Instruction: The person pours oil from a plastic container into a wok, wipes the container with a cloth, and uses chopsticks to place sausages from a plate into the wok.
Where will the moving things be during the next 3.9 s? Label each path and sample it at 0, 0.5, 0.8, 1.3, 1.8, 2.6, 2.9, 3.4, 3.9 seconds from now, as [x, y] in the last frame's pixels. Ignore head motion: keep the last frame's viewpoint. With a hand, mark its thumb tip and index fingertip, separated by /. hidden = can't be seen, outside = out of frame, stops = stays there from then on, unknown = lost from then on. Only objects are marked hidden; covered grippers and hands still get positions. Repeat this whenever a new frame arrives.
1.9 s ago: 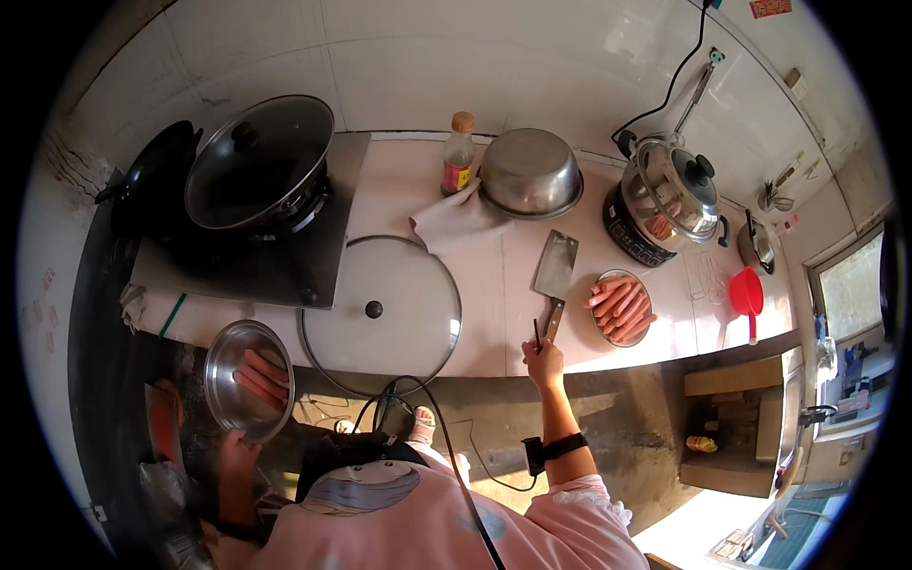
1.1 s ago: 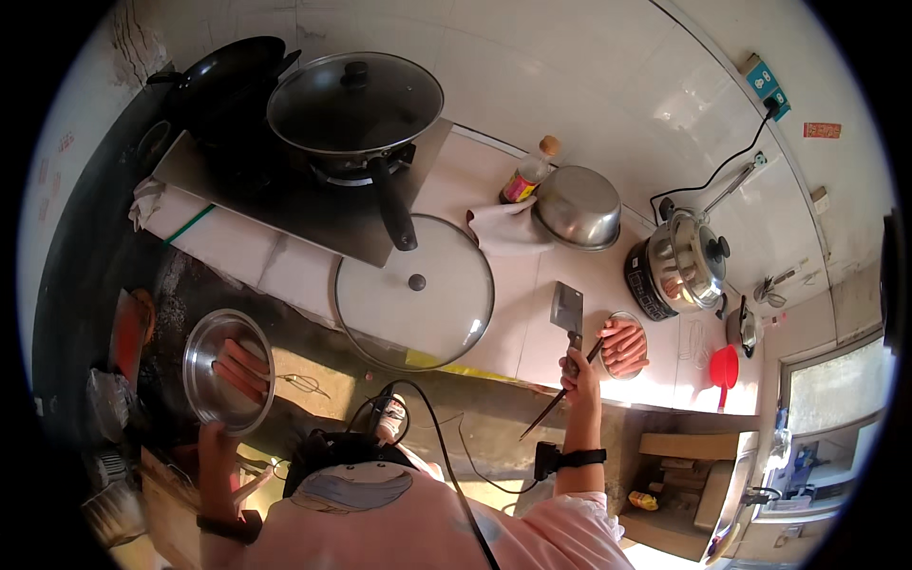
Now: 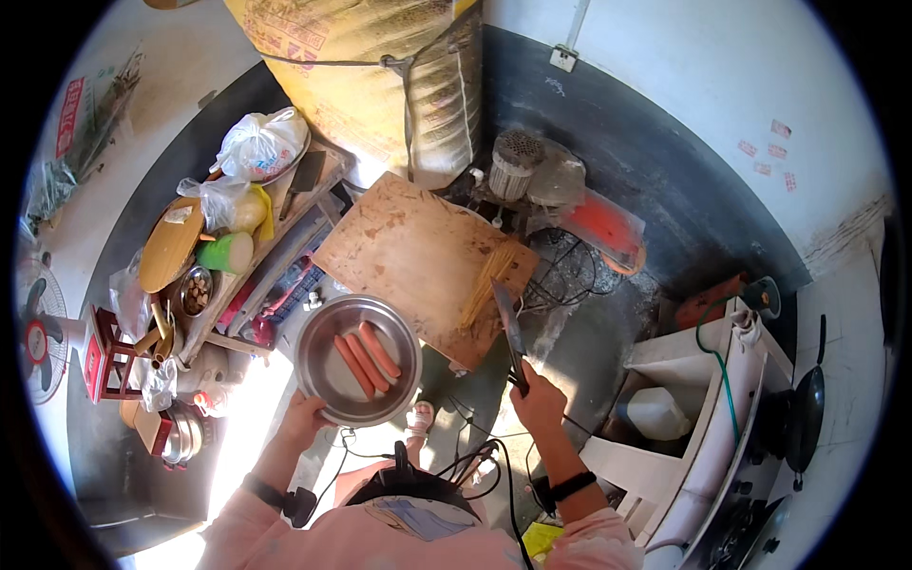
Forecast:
shallow steel bowl: [358, 361] [260, 406] [289, 368] [517, 340] [688, 397] [751, 383] [758, 375] [755, 381] [766, 370]
cleaver with wooden handle: [510, 328] [400, 253] [399, 260] [399, 260] [399, 260] hidden hidden hidden hidden
pair of dark chopsticks: [549, 405] [426, 308] [465, 332] [653, 470] [724, 491] [759, 426] [756, 434] [741, 432] [773, 429]
pink sausage: [379, 351] [271, 386] [302, 354] [532, 337] [680, 400] [740, 396] [745, 383] [738, 393] [754, 387]
pink sausage: [366, 362] [270, 402] [297, 366] [522, 347] [686, 404] [750, 384] [757, 376] [752, 382] [764, 370]
pink sausage: [353, 366] [266, 411] [290, 375] [508, 347] [678, 398] [748, 374] [756, 366] [753, 371] [763, 361]
left hand: [321, 400]/[325, 381] [254, 449]/[251, 432] [268, 408]/[271, 391] [466, 366]/[477, 345] [659, 396]/[665, 382] [742, 359]/[743, 352] [751, 352]/[751, 343] [749, 351]/[748, 349] [759, 344]/[758, 343]
right hand: [515, 389]/[525, 362] [400, 295]/[406, 280] [425, 315]/[435, 317] [664, 471]/[658, 467] [726, 499]/[726, 497] [756, 427]/[762, 425] [762, 445]/[757, 446] [744, 454]/[740, 453] [773, 430]/[776, 431]

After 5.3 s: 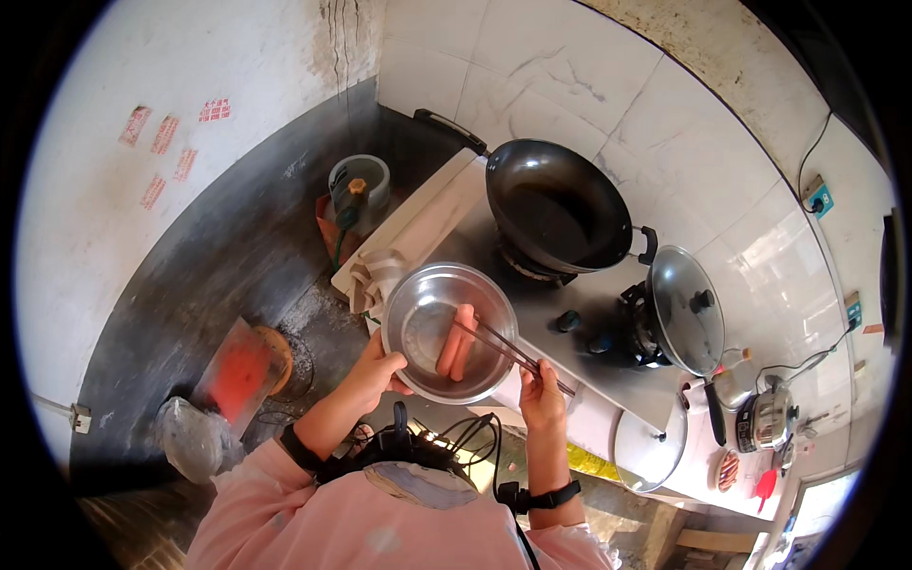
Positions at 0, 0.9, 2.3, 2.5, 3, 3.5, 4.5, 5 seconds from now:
shallow steel bowl: [449, 332] [422, 327] [446, 344] [451, 336] [473, 296] [431, 305] [455, 340] [478, 314]
pair of dark chopsticks: [514, 353] [619, 266] [502, 367] [519, 352] [582, 266] [614, 267] [503, 344] [564, 312]
pink sausage: [455, 339] [554, 242] [560, 228] stops
pink sausage: [463, 351] [438, 341] [441, 355] [446, 329] [542, 238] [561, 244] [557, 234] [557, 234]
pink sausage: [447, 355] [425, 337] [462, 350] [457, 341] [472, 302] [432, 308] [447, 340] [509, 277]
left hand: [404, 359]/[399, 328] [373, 359]/[373, 329] [408, 367]/[405, 337] [412, 360]/[411, 329] [428, 320]/[429, 297] [392, 334]/[390, 303] [422, 359]/[419, 320] [429, 343]/[427, 313]
right hand: [545, 363]/[543, 362] [627, 262]/[627, 264] [536, 368]/[533, 370] [550, 354]/[545, 357] [617, 301]/[609, 300] [631, 263]/[628, 268] [539, 337]/[536, 342] [583, 322]/[576, 325]

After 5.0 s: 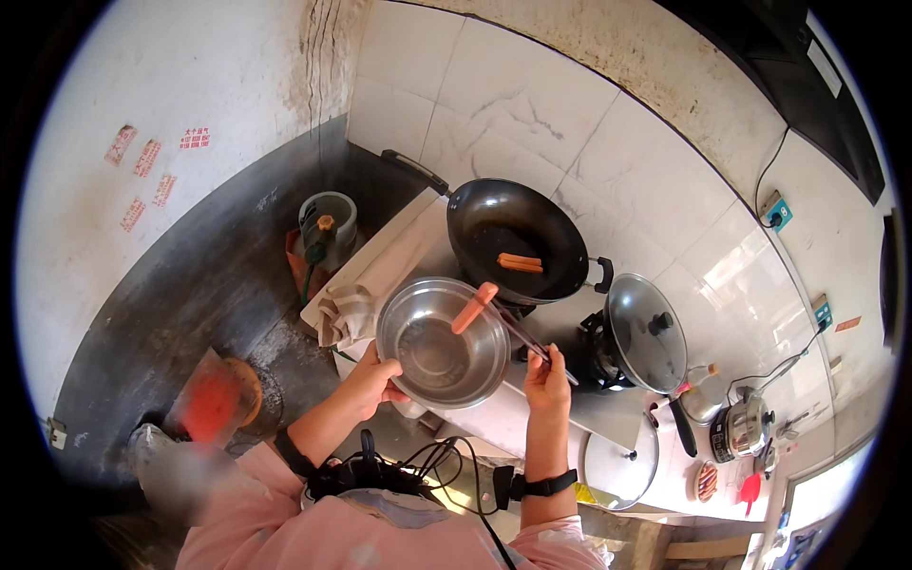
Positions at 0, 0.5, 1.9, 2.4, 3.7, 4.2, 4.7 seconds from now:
shallow steel bowl: [443, 342] [409, 336] [542, 462] [655, 487] [687, 458] stops
pair of dark chopsticks: [527, 339] [589, 296] outside outside [685, 512] [711, 514] [687, 528]
round patterned plate: hidden hidden [699, 471] [699, 471] [692, 478] [708, 482] [673, 497]
pink sausage: [473, 308] [536, 275] [521, 268] stops
pile of pink sausages: hidden hidden [700, 471] [700, 471] [693, 479] [709, 483] [675, 501]
left hand: [398, 370]/[395, 343] [371, 364]/[369, 335] [499, 467]/[505, 456] [628, 499]/[629, 499] [657, 503]/[653, 501] [670, 514]/[668, 506] [671, 539]/[672, 505]
right hand: [546, 348]/[539, 351] [616, 295]/[613, 298] outside outside [690, 496]/[691, 492] [712, 500]/[713, 499] [686, 513]/[686, 513]

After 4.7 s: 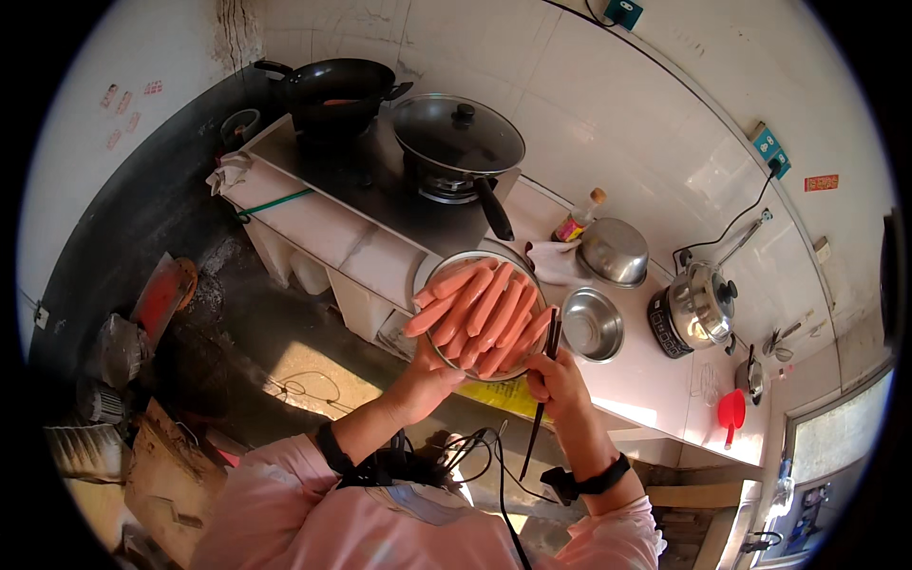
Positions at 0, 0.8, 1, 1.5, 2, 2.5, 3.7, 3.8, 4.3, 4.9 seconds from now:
pair of dark chopsticks: [540, 392] [339, 210] [306, 217] [285, 190] [332, 88] [256, 94] [324, 116] [335, 111] [329, 105] [265, 94]
round patterned plate: [483, 315] [251, 239] [250, 242] [241, 191] [226, 171] [227, 165] [255, 129] [257, 129] [249, 131] [243, 134]
pink sausage: hidden [255, 230] [240, 231] [243, 172] [235, 162] [243, 152] [301, 105] [309, 100] [311, 100] [302, 98]
pink sausage: hidden [237, 213] [242, 212] [262, 160] [247, 149] [259, 143] [277, 107] [280, 106] [272, 110] [265, 111]
pink sausage: hidden [215, 223] [223, 214] [241, 154] [233, 144] [246, 132] [262, 106] [264, 106] [257, 110] [249, 111]
pile of pink sausages: [480, 316] [247, 244] [247, 246] [236, 191] [222, 173] [222, 166] [250, 129] [252, 129] [245, 131] [238, 136]
left hand: [462, 374]/[461, 314] [195, 274]/[223, 237] [189, 260]/[217, 229] [197, 210]/[219, 191] [194, 198]/[213, 179] [190, 188]/[215, 168] [220, 144]/[240, 127] [222, 143]/[242, 126] [216, 145]/[236, 130] [208, 150]/[231, 134]
right hand: [529, 359]/[530, 360] [323, 169]/[310, 193] [280, 177]/[273, 200] [279, 148]/[276, 158] [345, 62]/[335, 72] [263, 76]/[270, 77] [334, 116]/[334, 119] [344, 111]/[345, 114] [329, 101]/[331, 100] [269, 83]/[275, 90]

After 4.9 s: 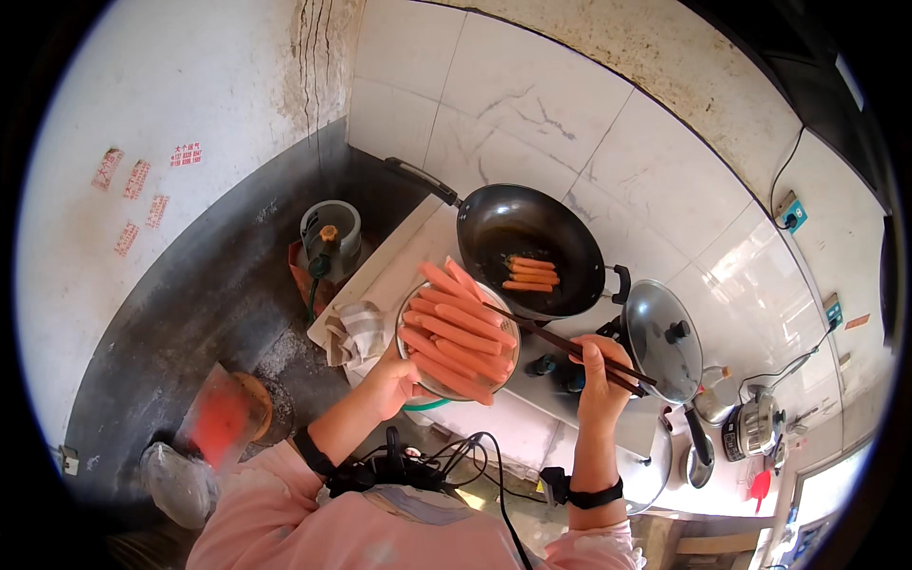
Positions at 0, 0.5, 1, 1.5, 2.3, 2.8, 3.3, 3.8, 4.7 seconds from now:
pair of dark chopsticks: [570, 348] [536, 340] [582, 323] [595, 320] [542, 362] [573, 329] [587, 319] [592, 361] [570, 339]
round patterned plate: [457, 339] [475, 358] [490, 333] [495, 332] [483, 353] [489, 341] [495, 340] [487, 344] [473, 322]
pink sausage: [465, 281] [497, 299] [537, 302] [537, 292] [539, 283] stops
pink sausage: [447, 285] [474, 300] [492, 285] [514, 286] [511, 308] [531, 295] [529, 294] [530, 284] [530, 284]
pink sausage: [456, 304] [483, 320] [496, 301] [518, 305] [502, 326] [509, 315] [520, 319] [509, 330] [519, 291]
pink sausage: hidden hidden hidden hidden hidden hidden hidden [507, 314] [495, 281]
pile of pink sausages: [456, 346] [474, 362] [488, 339] [491, 338] [479, 361] [487, 349] [492, 349] [483, 354] [471, 333]
left hand: [416, 377]/[427, 326] [428, 389]/[439, 336] [451, 362]/[459, 316] [454, 361]/[461, 314] [437, 387]/[450, 336] [449, 369]/[459, 325] [455, 371]/[461, 324] [443, 376]/[454, 331] [436, 359]/[437, 309]
right hand: [592, 345]/[584, 344] [536, 343]/[538, 337] [600, 328]/[590, 327] [598, 315]/[596, 319] [539, 371]/[547, 360] [583, 336]/[581, 334] [595, 311]/[591, 313] [611, 356]/[606, 355] [585, 353]/[584, 350]

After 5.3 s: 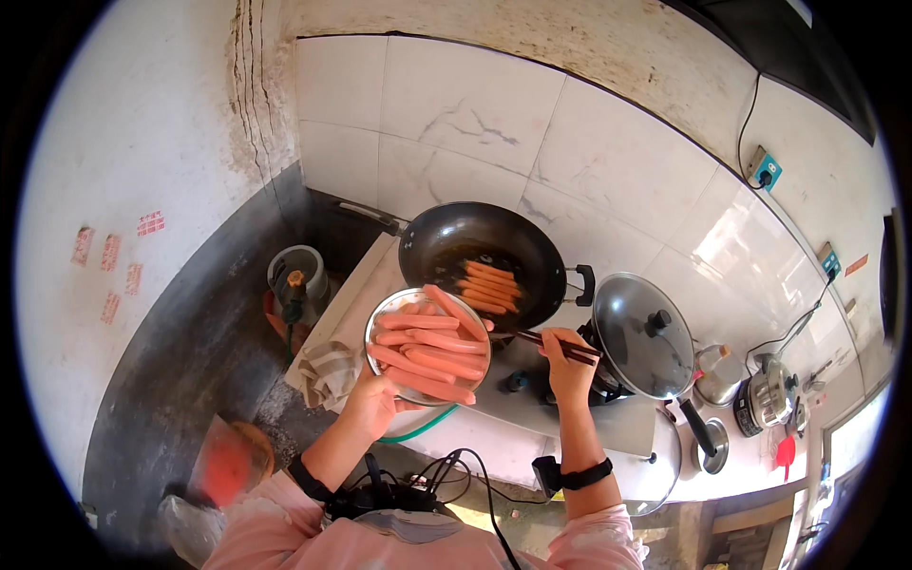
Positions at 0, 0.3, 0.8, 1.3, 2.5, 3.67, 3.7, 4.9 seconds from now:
pair of dark chopsticks: [547, 342] [573, 332] [502, 374] [520, 342] [486, 379] [535, 371] [533, 376] [504, 357]
round patterned plate: [428, 346] [415, 352] [417, 362] [420, 353] [431, 365] [412, 350] [411, 350] [420, 366]
pink sausage: [480, 323] [463, 303] stops
pink sausage: [455, 311] [443, 315] [442, 326] [470, 317] [453, 307] stops
pink sausage: [418, 321] [406, 325] [410, 335] [410, 327] [436, 330] [456, 313] stops
pile of pink sausages: [428, 358] [415, 363] [417, 374] [421, 363] [429, 375] [413, 360] [412, 360] [420, 374]
left hand: [393, 386]/[391, 338] [381, 393]/[386, 347] [381, 404]/[386, 353] [390, 391]/[388, 345] [394, 401]/[400, 354] [379, 391]/[387, 348] [381, 391]/[389, 346] [384, 409]/[388, 359]
right hand: [548, 334]/[546, 335] [574, 327]/[573, 324] [500, 379]/[502, 370] [522, 342]/[522, 340] [487, 391]/[489, 384] [562, 375]/[557, 368] [557, 379]/[554, 372] [532, 348]/[521, 353]

